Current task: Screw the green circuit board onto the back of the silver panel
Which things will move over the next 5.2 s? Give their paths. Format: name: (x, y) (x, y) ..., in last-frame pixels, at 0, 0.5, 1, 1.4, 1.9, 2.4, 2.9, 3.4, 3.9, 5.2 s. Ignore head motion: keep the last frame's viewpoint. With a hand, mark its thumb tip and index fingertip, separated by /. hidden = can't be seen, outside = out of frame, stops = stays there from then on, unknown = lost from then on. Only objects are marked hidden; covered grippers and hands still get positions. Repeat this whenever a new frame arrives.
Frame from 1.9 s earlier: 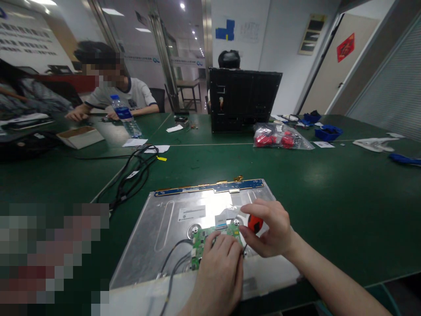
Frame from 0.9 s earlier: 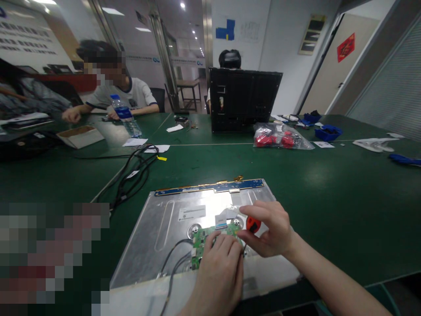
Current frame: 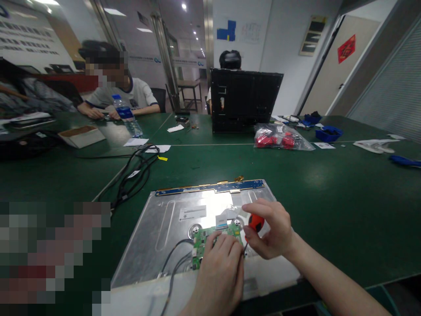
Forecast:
right hand: (250, 227)/(243, 214) (257, 230)/(241, 213) (248, 228)/(242, 213) (258, 234)/(242, 213) (253, 228)/(242, 211) (252, 234)/(241, 212) (257, 228)/(241, 211) (248, 226)/(242, 214) (256, 229)/(240, 212) (253, 228)/(242, 212)

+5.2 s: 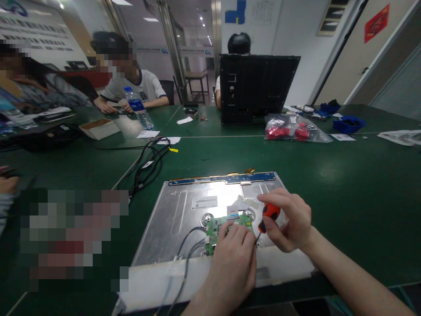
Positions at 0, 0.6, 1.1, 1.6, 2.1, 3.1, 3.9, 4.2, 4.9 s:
right hand: (268, 218)/(258, 202) (271, 223)/(258, 202) (271, 220)/(259, 203) (259, 223)/(257, 202) (267, 215)/(256, 201) (266, 220)/(255, 200) (263, 214)/(263, 198) (264, 210)/(256, 199) (261, 213)/(265, 200)

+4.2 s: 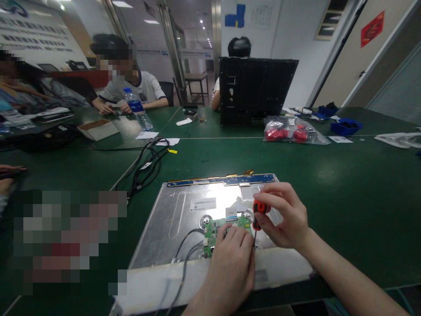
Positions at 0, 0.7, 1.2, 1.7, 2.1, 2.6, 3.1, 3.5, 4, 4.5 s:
right hand: (262, 212)/(254, 200) (259, 215)/(263, 202) (259, 221)/(259, 203) (266, 215)/(259, 200) (258, 223)/(262, 204) (263, 216)/(263, 199) (257, 223)/(260, 202) (262, 216)/(256, 200) (261, 218)/(260, 205) (272, 219)/(259, 200)

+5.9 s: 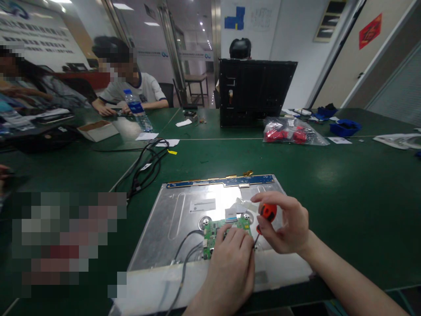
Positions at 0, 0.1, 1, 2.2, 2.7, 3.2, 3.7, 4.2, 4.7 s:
right hand: (263, 219)/(263, 203) (267, 222)/(263, 202) (259, 217)/(254, 205) (266, 214)/(259, 207) (262, 217)/(268, 208) (270, 221)/(263, 206) (257, 215)/(255, 205) (268, 218)/(255, 198) (255, 218)/(252, 203)

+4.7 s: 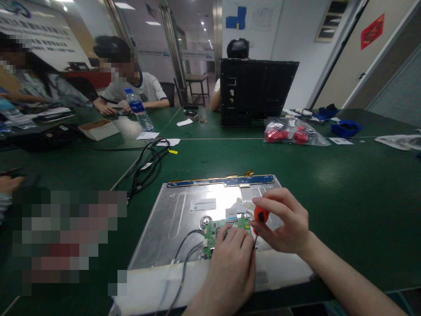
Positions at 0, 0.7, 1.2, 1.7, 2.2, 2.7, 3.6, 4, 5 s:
right hand: (255, 218)/(253, 204) (270, 223)/(265, 205) (262, 218)/(255, 206) (270, 224)/(263, 213) (266, 219)/(267, 203) (266, 215)/(265, 204) (266, 217)/(266, 204) (259, 216)/(266, 198) (262, 225)/(259, 207)

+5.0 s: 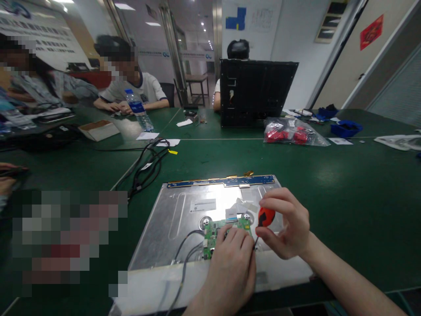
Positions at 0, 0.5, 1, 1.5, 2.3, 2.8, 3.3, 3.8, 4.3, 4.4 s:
right hand: (262, 226)/(259, 207) (267, 223)/(256, 206) (263, 223)/(264, 203) (271, 220)/(257, 203) (266, 220)/(256, 203) (263, 221)/(265, 201) (271, 221)/(260, 203) (268, 223)/(261, 205) (269, 232)/(263, 211) (268, 234)/(264, 213)

